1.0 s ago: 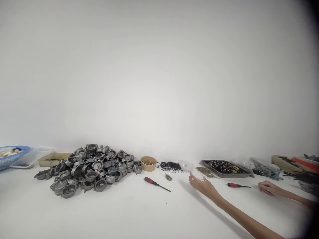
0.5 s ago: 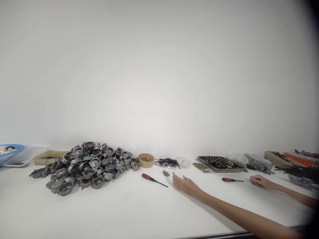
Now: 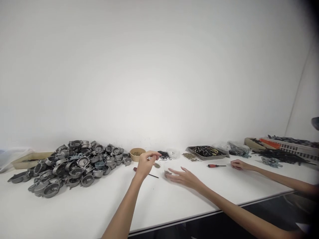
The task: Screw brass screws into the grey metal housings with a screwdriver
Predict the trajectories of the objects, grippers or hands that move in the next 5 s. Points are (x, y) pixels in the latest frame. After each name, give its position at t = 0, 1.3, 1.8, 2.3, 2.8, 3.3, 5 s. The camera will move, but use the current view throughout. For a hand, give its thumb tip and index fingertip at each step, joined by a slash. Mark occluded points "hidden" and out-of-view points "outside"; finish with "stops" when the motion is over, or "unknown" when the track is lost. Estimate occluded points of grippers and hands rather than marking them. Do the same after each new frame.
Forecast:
clear plastic cup of brass screws: (168, 174) (159, 191) (153, 229) (135, 166) (129, 173) (127, 174) (125, 170)
brown paper bowl of brass screws: (137, 154) (137, 154) (137, 154) (137, 154) (137, 154) (137, 155) (138, 163)
left hand: (158, 155)/(161, 158) (162, 199)/(159, 179) (160, 233)/(154, 200) (140, 174)/(139, 161) (131, 173)/(131, 168) (131, 175)/(130, 168) (128, 169)/(127, 165)

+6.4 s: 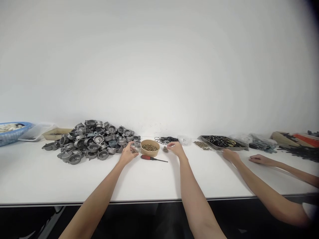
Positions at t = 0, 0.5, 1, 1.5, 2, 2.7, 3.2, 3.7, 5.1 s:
left hand: (137, 148)/(135, 144) (138, 150)/(136, 146) (138, 150)/(136, 146) (137, 150)/(136, 146) (137, 150)/(135, 146) (137, 150)/(136, 146) (139, 154)/(136, 145) (139, 154)/(137, 146) (138, 151)/(137, 147)
right hand: (166, 144)/(168, 144) (164, 141)/(165, 143) (163, 150)/(164, 142) (161, 153)/(166, 142) (163, 148)/(165, 145) (186, 150)/(187, 150) (202, 147)/(205, 148) unknown

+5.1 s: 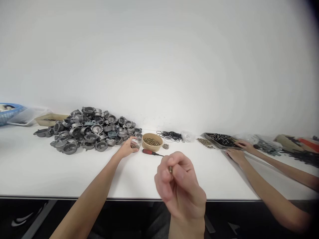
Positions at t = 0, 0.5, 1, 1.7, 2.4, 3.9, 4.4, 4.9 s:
clear plastic cup of brass screws: (135, 144) (135, 145) (135, 145) (139, 146) (142, 150) (135, 146) (133, 146) (132, 147)
left hand: (139, 145)/(138, 141) (139, 150)/(138, 140) (139, 150)/(138, 140) (144, 148)/(143, 142) (145, 152)/(146, 142) (138, 150)/(135, 135) (132, 143)/(133, 138) (120, 150)/(122, 151)

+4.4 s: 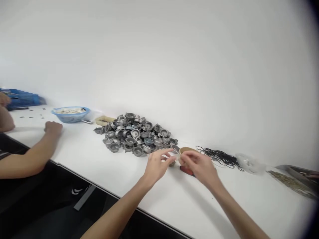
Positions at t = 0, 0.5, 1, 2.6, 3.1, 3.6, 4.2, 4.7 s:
left hand: (174, 157)/(173, 151) (159, 161)/(160, 162) (101, 135)/(99, 136) unknown
right hand: (183, 155)/(183, 158) (160, 161)/(155, 162) (150, 175)/(147, 167) (147, 179)/(146, 183) (185, 159)/(182, 156) (178, 163)/(174, 160) (177, 167)/(174, 152) (173, 167)/(173, 155)

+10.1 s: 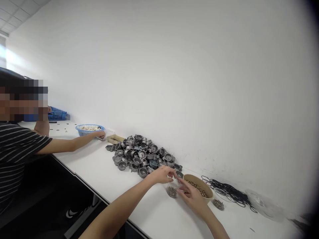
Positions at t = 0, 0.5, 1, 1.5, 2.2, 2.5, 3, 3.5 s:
grey metal housing: hidden hidden hidden hidden (143, 150) (140, 148) (98, 155) (98, 163)
left hand: (176, 182)/(176, 178) (180, 189)/(179, 184) (179, 189)/(178, 184) (170, 174)/(169, 168) (147, 156)/(145, 153) (141, 149)/(139, 147) (102, 154)/(100, 152) (100, 161)/(98, 158)

